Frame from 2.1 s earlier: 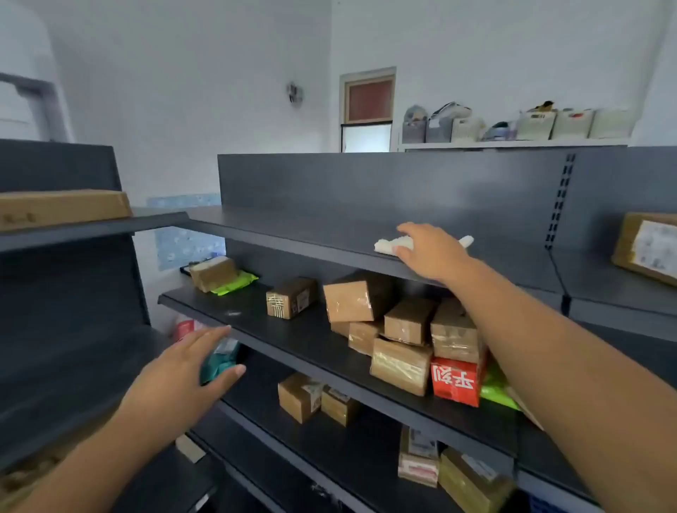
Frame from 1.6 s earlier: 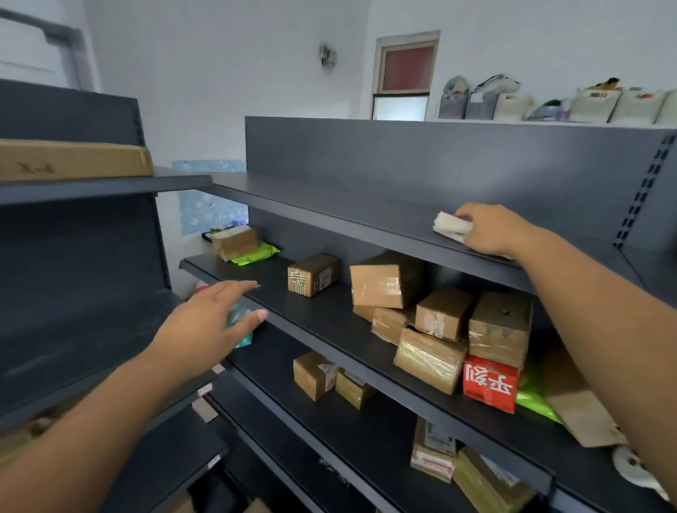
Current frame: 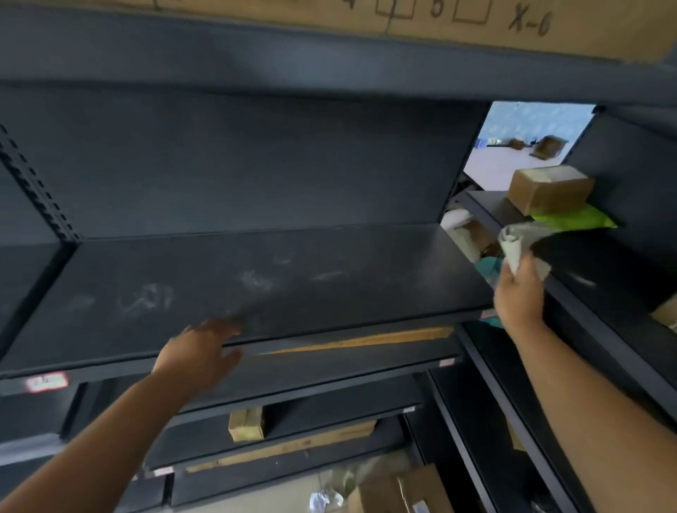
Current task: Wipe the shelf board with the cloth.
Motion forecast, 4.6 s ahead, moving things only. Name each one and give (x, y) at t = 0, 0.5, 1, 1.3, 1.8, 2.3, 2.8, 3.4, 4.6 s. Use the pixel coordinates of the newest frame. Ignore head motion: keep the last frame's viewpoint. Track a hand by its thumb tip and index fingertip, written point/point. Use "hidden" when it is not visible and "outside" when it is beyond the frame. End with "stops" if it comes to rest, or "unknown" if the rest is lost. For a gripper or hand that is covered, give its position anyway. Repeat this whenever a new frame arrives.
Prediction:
off-white cleaning cloth: (519, 249) (336, 264) (444, 213) (356, 230) (310, 215) (359, 269) (177, 258) (263, 292) (161, 261)
left hand: (241, 349)/(240, 327) (227, 329)/(233, 325) (230, 334)/(231, 324) (228, 331)/(229, 321) (225, 329)/(229, 324) (203, 361)/(209, 322) (60, 371)/(72, 350) (50, 377)/(63, 353) (42, 374)/(58, 349)
right hand: (506, 263)/(518, 246) (315, 274)/(313, 268) (426, 223)/(427, 213) (335, 240)/(336, 236) (323, 205)/(323, 202) (336, 284)/(339, 277) (196, 248)/(193, 242) (236, 315)/(242, 303) (130, 272)/(135, 269)

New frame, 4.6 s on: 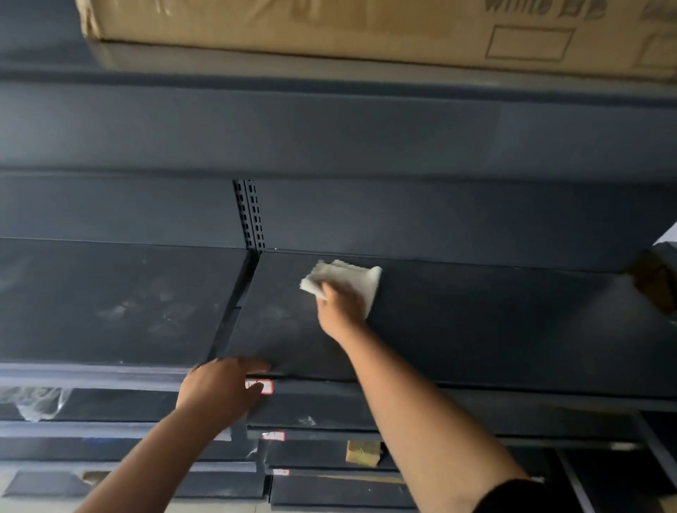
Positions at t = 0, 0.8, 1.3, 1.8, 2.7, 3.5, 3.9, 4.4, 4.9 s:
off-white cleaning cloth: (344, 282) (433, 277) (219, 247) (392, 293) (359, 297) (126, 295) (221, 281) (1, 287) (218, 285)
left hand: (262, 381)/(271, 358) (258, 395)/(272, 358) (172, 375)/(184, 352) (139, 366)/(151, 349) (112, 390)/(131, 363) (49, 400)/(64, 355) outside outside outside
right hand: (320, 291)/(319, 287) (411, 277)/(410, 274) (234, 233)/(234, 230) (369, 295)/(374, 287) (348, 313)/(356, 301) (137, 283)/(144, 281) (197, 283)/(211, 272) (7, 279)/(16, 272) (195, 282)/(209, 274)

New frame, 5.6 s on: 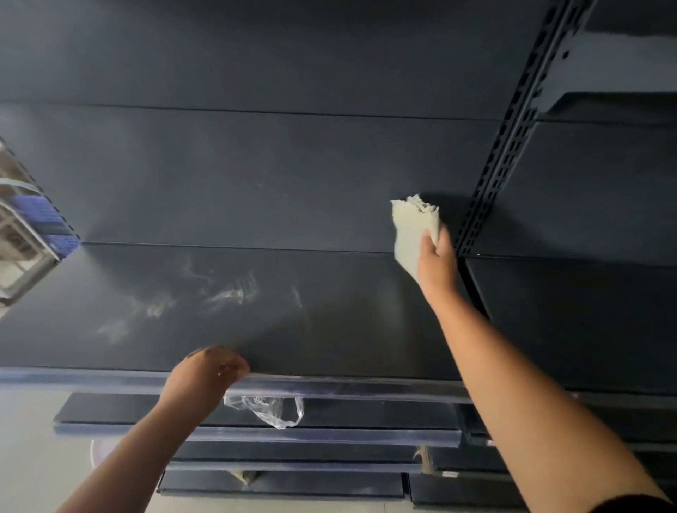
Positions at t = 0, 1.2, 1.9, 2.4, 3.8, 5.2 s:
off-white cleaning cloth: (414, 233) (440, 264) (165, 264) (362, 289) (218, 271) (75, 251)
left hand: (240, 372)/(248, 374) (232, 370)/(244, 372) (113, 374)/(134, 369) (58, 366)/(76, 368) (59, 370)/(68, 368) (7, 368)/(5, 369)
right hand: (425, 232)/(424, 220) (437, 278)/(437, 268) (172, 258)/(179, 257) (348, 298)/(358, 289) (181, 282)/(192, 271) (83, 242)/(93, 241)

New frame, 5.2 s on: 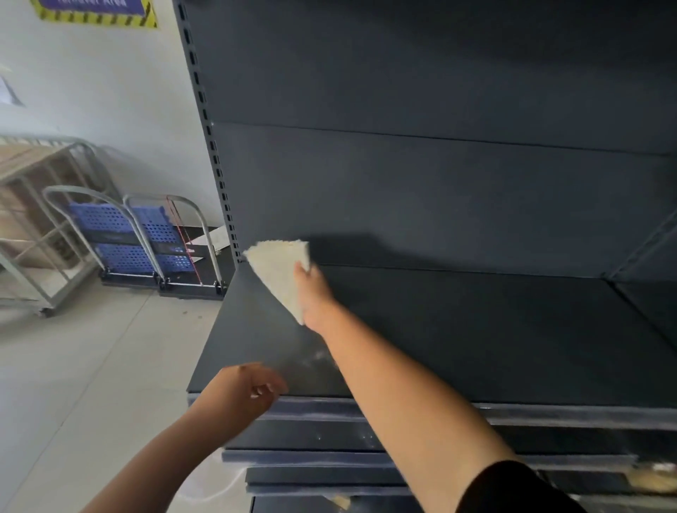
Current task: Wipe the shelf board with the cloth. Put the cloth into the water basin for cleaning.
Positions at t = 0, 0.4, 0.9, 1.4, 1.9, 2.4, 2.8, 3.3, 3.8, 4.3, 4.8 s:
off-white cleaning cloth: (279, 273) (429, 261) (244, 320) (349, 288) (195, 293) (341, 244) (214, 279) (250, 270) (87, 357) (33, 410) (100, 448)
left hand: (269, 397)/(283, 399) (224, 392)/(228, 394) (196, 416)/(203, 418) (194, 407)/(202, 413) (197, 413)/(201, 416) (200, 407)/(206, 407) (182, 405)/(189, 397) (109, 423)/(117, 418) (25, 390)/(30, 366) outside/(26, 398) (67, 469)/(75, 439)
right hand: (293, 264)/(290, 262) (430, 276)/(431, 264) (219, 321)/(224, 313) (352, 276)/(354, 261) (168, 299)/(169, 291) (329, 248)/(330, 241) (190, 294)/(193, 286) (252, 260)/(255, 251) (97, 332)/(112, 324) (70, 383)/(73, 378) (132, 450)/(138, 435)

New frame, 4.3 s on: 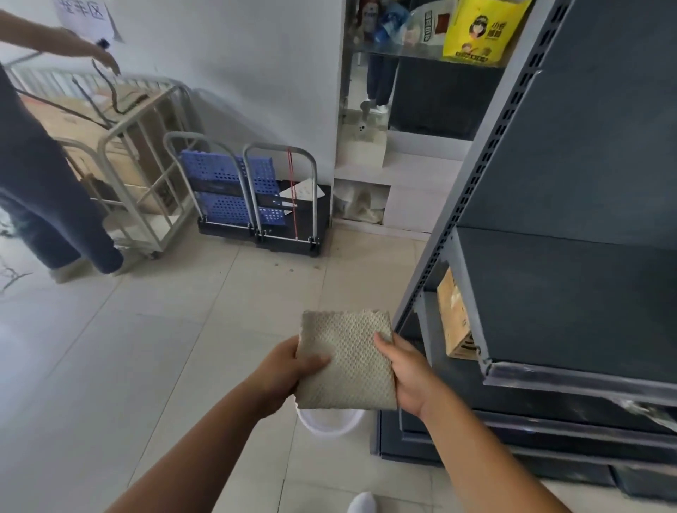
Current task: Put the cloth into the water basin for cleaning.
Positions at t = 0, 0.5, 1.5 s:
off-white cleaning cloth: (346, 360) (344, 392) (330, 397)
left hand: (329, 356)/(331, 347) (327, 408)/(325, 383) (316, 400)/(321, 398)
right hand: (372, 338)/(362, 332) (370, 397)/(366, 384) (342, 403)/(342, 399)

